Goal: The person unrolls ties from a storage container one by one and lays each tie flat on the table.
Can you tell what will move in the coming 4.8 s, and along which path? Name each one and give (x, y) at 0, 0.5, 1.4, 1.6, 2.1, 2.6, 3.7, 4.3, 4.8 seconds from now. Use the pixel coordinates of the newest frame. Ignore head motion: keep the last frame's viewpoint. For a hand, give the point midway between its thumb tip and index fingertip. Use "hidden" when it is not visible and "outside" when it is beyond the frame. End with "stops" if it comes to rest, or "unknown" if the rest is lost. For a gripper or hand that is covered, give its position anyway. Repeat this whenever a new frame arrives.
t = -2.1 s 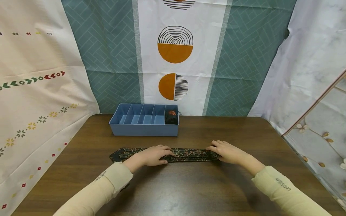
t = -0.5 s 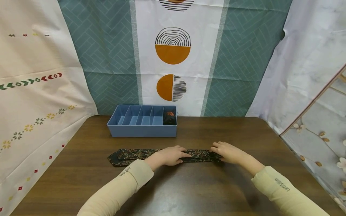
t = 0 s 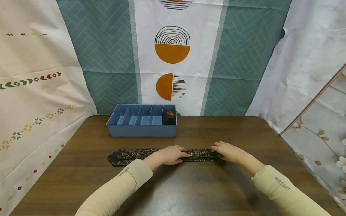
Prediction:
dark floral patterned tie: (187, 155) (187, 155) (185, 155) (185, 154) (183, 154) (184, 154) (162, 153) (165, 153) (166, 153)
left hand: (185, 159) (183, 159) (179, 158) (177, 158) (175, 158) (176, 157) (200, 159) stops

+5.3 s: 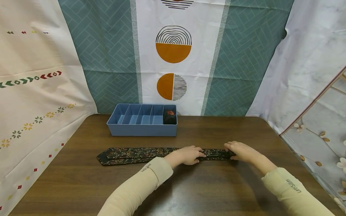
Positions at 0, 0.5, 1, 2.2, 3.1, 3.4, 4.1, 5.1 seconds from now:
right hand: (228, 157) (231, 158) (232, 157) (238, 157) (243, 157) (243, 157) (248, 159) (252, 156)

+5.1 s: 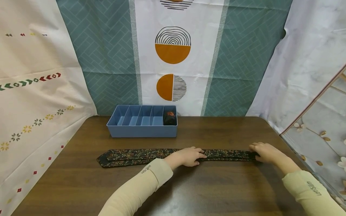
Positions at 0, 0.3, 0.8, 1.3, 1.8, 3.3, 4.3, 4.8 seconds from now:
dark floral patterned tie: (173, 152) (172, 152) (172, 152) (172, 152) (180, 154) (184, 154) stops
right hand: (252, 156) (256, 158) (258, 157) (260, 158) (260, 158) (266, 152) stops

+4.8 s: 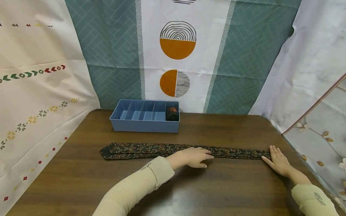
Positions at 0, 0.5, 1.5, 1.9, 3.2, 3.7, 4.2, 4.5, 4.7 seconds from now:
left hand: (209, 163) (184, 155) (150, 141) (146, 133) (152, 111) stops
right hand: (266, 151) (264, 151) (237, 145) (221, 139) (183, 131) (176, 121) (171, 110) (169, 105) (166, 107)

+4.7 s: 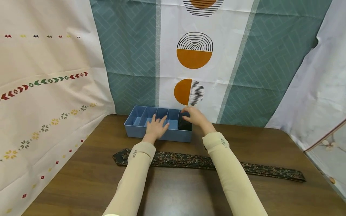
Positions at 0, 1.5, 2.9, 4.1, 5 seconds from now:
right hand: (180, 115) (180, 124) (181, 123) (183, 121) (185, 123)

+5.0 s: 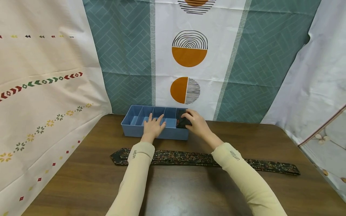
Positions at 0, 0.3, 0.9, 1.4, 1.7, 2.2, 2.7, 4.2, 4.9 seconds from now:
navy tie with orange motifs: (184, 121) (187, 118) (195, 123) (197, 132) (198, 139) (200, 149) (198, 162) (195, 173) (194, 174)
right hand: (182, 121) (187, 119) (194, 125) (197, 134) (197, 140) (200, 150) (198, 163) (195, 170) (197, 172)

